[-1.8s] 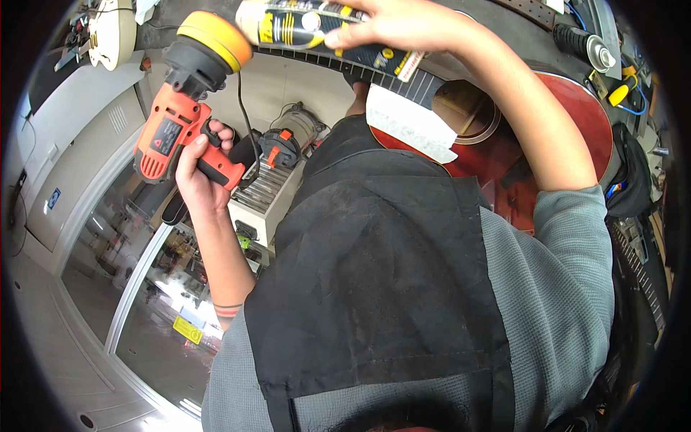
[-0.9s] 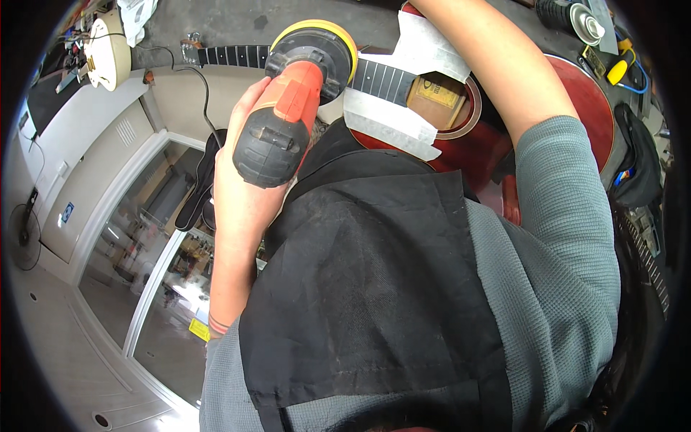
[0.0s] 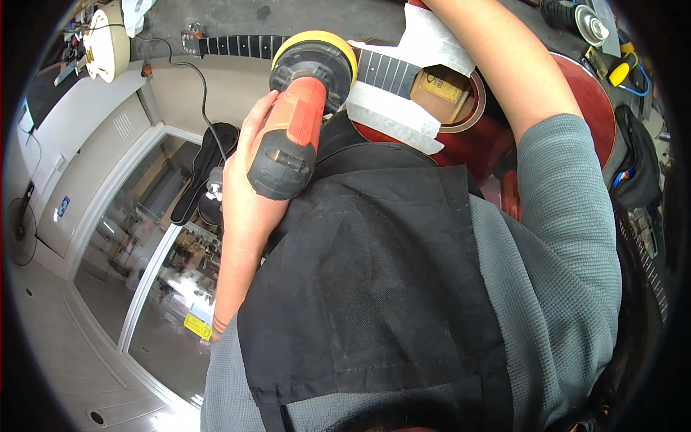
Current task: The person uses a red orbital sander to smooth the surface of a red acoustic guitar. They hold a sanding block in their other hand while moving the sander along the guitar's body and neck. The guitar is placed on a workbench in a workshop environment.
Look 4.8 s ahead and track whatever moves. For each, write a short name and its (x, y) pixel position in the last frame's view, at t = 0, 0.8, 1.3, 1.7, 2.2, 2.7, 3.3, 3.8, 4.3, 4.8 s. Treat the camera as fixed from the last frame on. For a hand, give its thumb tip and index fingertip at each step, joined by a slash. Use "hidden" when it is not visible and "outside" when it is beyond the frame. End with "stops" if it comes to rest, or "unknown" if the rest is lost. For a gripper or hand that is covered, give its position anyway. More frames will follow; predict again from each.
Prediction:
red electric polisher with yellow-orange pad: (301, 105) (303, 106) (298, 84) (301, 122) (151, 135) (152, 127) (194, 101) (301, 90) (308, 82) (310, 102)
P204 polishing compound bar in black and yellow box: hidden hidden hidden hidden (309, 4) (289, 47) outside hidden hidden hidden
left hand: (298, 146)/(279, 94) (304, 145)/(276, 91) (303, 130)/(275, 70) (300, 161)/(274, 107) (176, 169)/(173, 139) (170, 159)/(173, 128) (216, 144)/(211, 119) (298, 142)/(278, 86) (304, 131)/(281, 69) (306, 145)/(289, 86)
right hand: outside outside outside outside (286, 4)/outside (276, 56)/(285, 36) outside outside stops

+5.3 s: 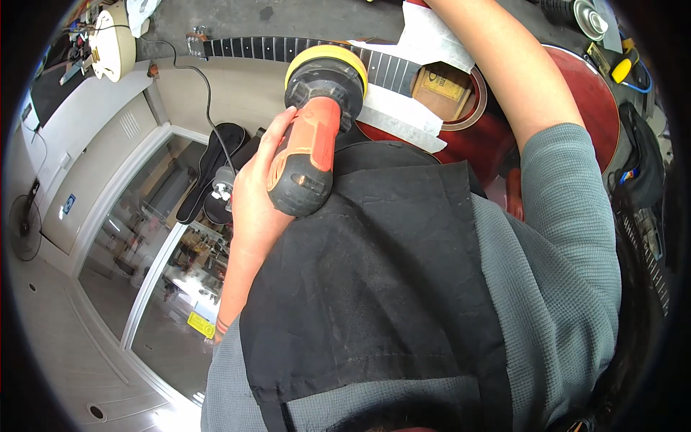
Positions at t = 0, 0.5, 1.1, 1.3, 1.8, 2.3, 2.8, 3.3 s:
red electric polisher with yellow-orange pad: (315, 124) (310, 100) (309, 78) (310, 81) (309, 115) (312, 124) (150, 114) (159, 107)
P204 polishing compound bar in black and yellow box: hidden hidden hidden hidden hidden hidden (303, 1) (301, 39)
left hand: (313, 166)/(288, 106) (309, 143)/(284, 82) (308, 121)/(285, 58) (309, 124)/(287, 64) (312, 156)/(286, 99) (311, 165)/(290, 107) (174, 151)/(176, 122) (175, 143)/(182, 118)
right hand: outside outside outside outside outside outside (300, 4)/outside (297, 51)/(296, 10)

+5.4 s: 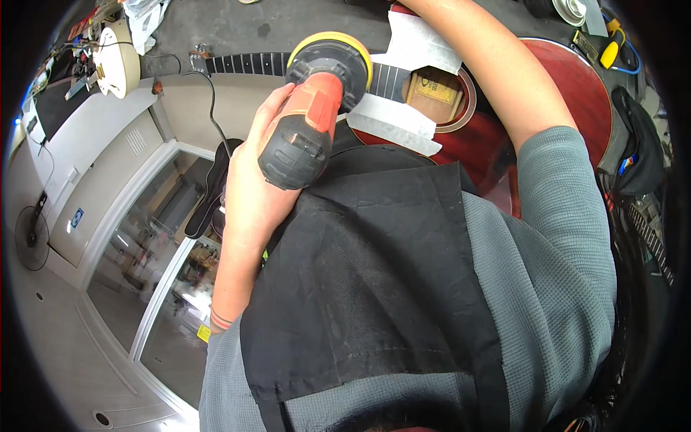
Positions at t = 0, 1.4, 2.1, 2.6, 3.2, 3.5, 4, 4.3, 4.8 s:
red electric polisher with yellow-orange pad: (316, 102) (322, 135) (318, 120) (318, 132) (317, 113) (315, 97) (314, 94) (315, 96) (319, 128)
left hand: (315, 143)/(292, 88) (313, 177)/(300, 118) (312, 162)/(294, 103) (309, 173)/(296, 115) (311, 157)/(297, 95) (313, 140)/(293, 78) (312, 136)/(293, 74) (311, 139)/(293, 76) (315, 169)/(297, 111)

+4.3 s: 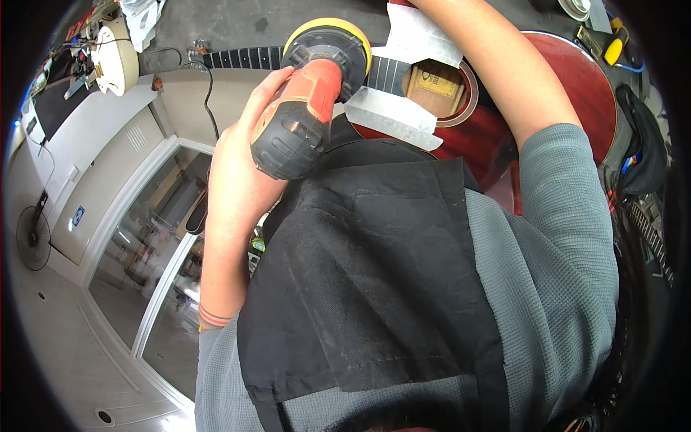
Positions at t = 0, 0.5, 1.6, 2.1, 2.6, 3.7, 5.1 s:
red electric polisher with yellow-orange pad: (311, 90) (317, 123) (164, 160) (159, 157) (173, 162) (191, 143) (202, 157)
P204 polishing compound bar in black and yellow box: hidden hidden (408, 116) (377, 221) (363, 203) (324, 165) (264, 186)
left hand: (308, 133)/(289, 70) (313, 164)/(293, 106) (184, 186)/(180, 157) (167, 182)/(176, 151) (185, 183)/(186, 161) (196, 170)/(206, 147) (206, 179)/(217, 167)
right hand: outside outside (384, 97)/(377, 37) (355, 227)/(388, 177) (337, 204)/(370, 162) (291, 173)/(339, 125) (262, 209)/(275, 169)

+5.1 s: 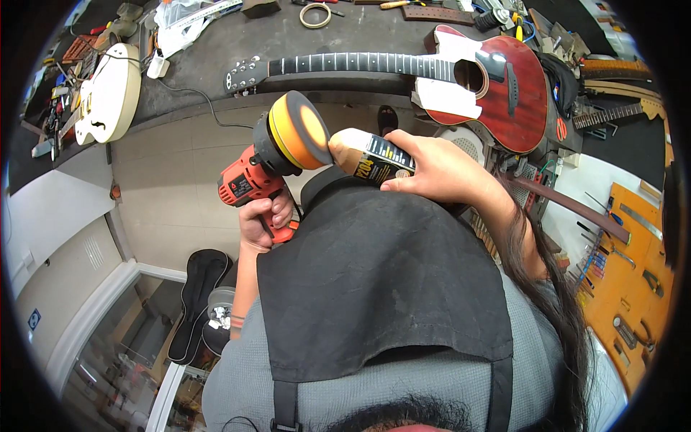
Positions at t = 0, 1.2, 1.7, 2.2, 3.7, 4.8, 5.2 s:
red electric polisher with yellow-orange pad: (260, 168) (376, 72) (418, 55) (416, 56) (419, 79) (393, 18) (337, 4)
P204 polishing compound bar in black and yellow box: (383, 162) (490, 108) (476, 104) (476, 103) (478, 102) (473, 103) (437, 73)
left hand: (265, 200)/(278, 187) (368, 106)/(361, 89) (414, 76)/(413, 45) (414, 76)/(408, 50) (419, 98)/(416, 70) (401, 46)/(386, 38) (345, 20)/(332, 26)
right hand: (387, 187)/(391, 143) (492, 96)/(477, 92) (478, 95)/(467, 92) (477, 95)/(467, 92) (476, 94)/(469, 90) (475, 96)/(461, 86) (438, 67)/(422, 58)

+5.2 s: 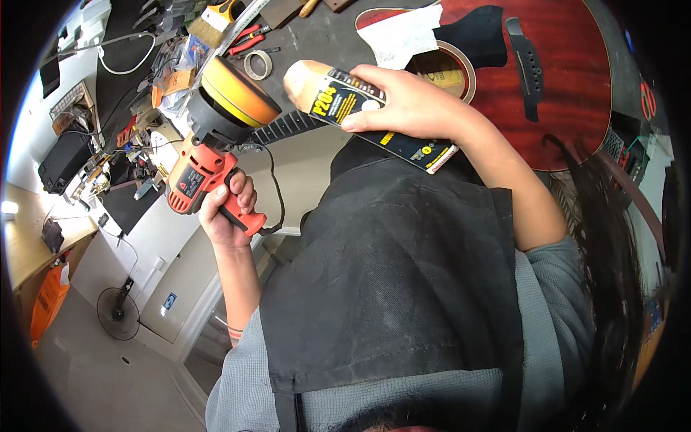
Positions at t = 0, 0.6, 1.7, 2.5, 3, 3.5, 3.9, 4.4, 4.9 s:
red electric polisher with yellow-orange pad: (213, 153) (216, 147) (311, 124) (326, 116) (331, 121) (339, 134) (348, 145) (343, 135) (332, 124)
P204 polishing compound bar in black and yellow box: (367, 113) (357, 112) (458, 93) (450, 94) stops
left hand: (219, 189)/(231, 160) (222, 185)/(233, 156) (307, 171)/(296, 126) (323, 159)/(319, 109) (328, 163)/(319, 109) (333, 173)/(333, 131) (345, 187)/(327, 128) (345, 180)/(321, 124) (334, 166)/(313, 110)
right hand: (347, 127)/(352, 88) (334, 128)/(343, 90) (442, 85)/(445, 59) (435, 86)/(445, 62) stops

